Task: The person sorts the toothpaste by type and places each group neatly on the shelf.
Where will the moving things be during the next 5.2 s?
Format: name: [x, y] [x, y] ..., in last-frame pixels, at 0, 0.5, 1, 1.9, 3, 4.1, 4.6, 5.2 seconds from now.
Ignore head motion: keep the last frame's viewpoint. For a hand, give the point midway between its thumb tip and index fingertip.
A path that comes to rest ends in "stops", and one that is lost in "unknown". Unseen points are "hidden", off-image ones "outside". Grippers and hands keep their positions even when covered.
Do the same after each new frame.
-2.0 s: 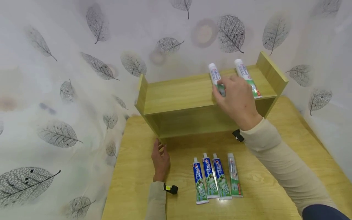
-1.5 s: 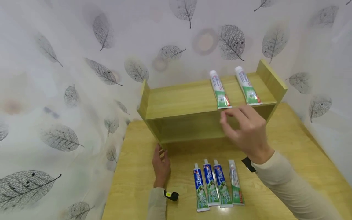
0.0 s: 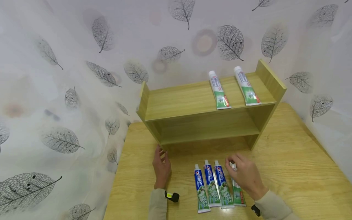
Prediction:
white and green toothpaste tube: [237, 185] [237, 185] [237, 185] [236, 182] [236, 182] [238, 176] [235, 169] [236, 164]
right hand: [227, 163] [227, 171] [227, 181] [233, 190] [234, 191] [238, 185] [238, 181] [238, 176]

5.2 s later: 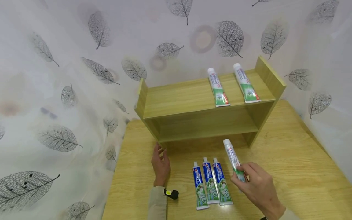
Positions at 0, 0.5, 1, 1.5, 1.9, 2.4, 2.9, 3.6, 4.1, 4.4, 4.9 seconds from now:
white and green toothpaste tube: [235, 162] [233, 153] [227, 152] [225, 144] [221, 138] [213, 120] [201, 106] [190, 97] [188, 94] stops
right hand: [237, 174] [236, 164] [229, 161] [229, 156] [224, 151] [216, 133] [202, 117] [188, 104] [186, 99] stops

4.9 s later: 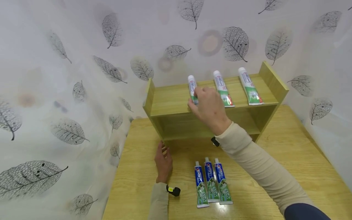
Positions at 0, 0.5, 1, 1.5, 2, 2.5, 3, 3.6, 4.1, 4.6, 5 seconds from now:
right hand: [192, 99] [191, 99] [199, 118] [208, 151] [213, 170] [216, 181] [219, 183] [219, 186] [220, 189] [221, 189] [222, 187]

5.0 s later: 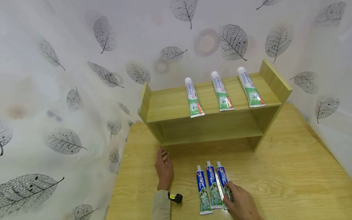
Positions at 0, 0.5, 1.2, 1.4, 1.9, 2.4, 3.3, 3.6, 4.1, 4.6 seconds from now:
blue and green toothpaste tube: [225, 186] [228, 176] [236, 165] [236, 165] [241, 160] [244, 140] [242, 124] [240, 122] stops
right hand: [225, 193] [228, 184] [238, 173] [238, 173] [245, 168] [247, 148] [243, 127] [242, 124] [241, 124] [235, 126]

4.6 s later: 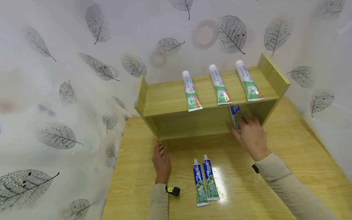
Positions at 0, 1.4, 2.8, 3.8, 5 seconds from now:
right hand: [232, 120] [230, 137] [209, 172] [207, 185] [208, 186]

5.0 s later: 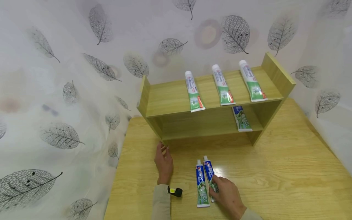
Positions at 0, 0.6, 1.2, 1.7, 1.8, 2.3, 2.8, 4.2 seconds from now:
blue and green toothpaste tube: [211, 178] [214, 175] [218, 166] [222, 157] [223, 155] [220, 136] [215, 122] [212, 119]
right hand: [211, 187] [217, 184] [221, 174] [225, 166] [225, 163] [222, 145] [215, 128] [207, 126]

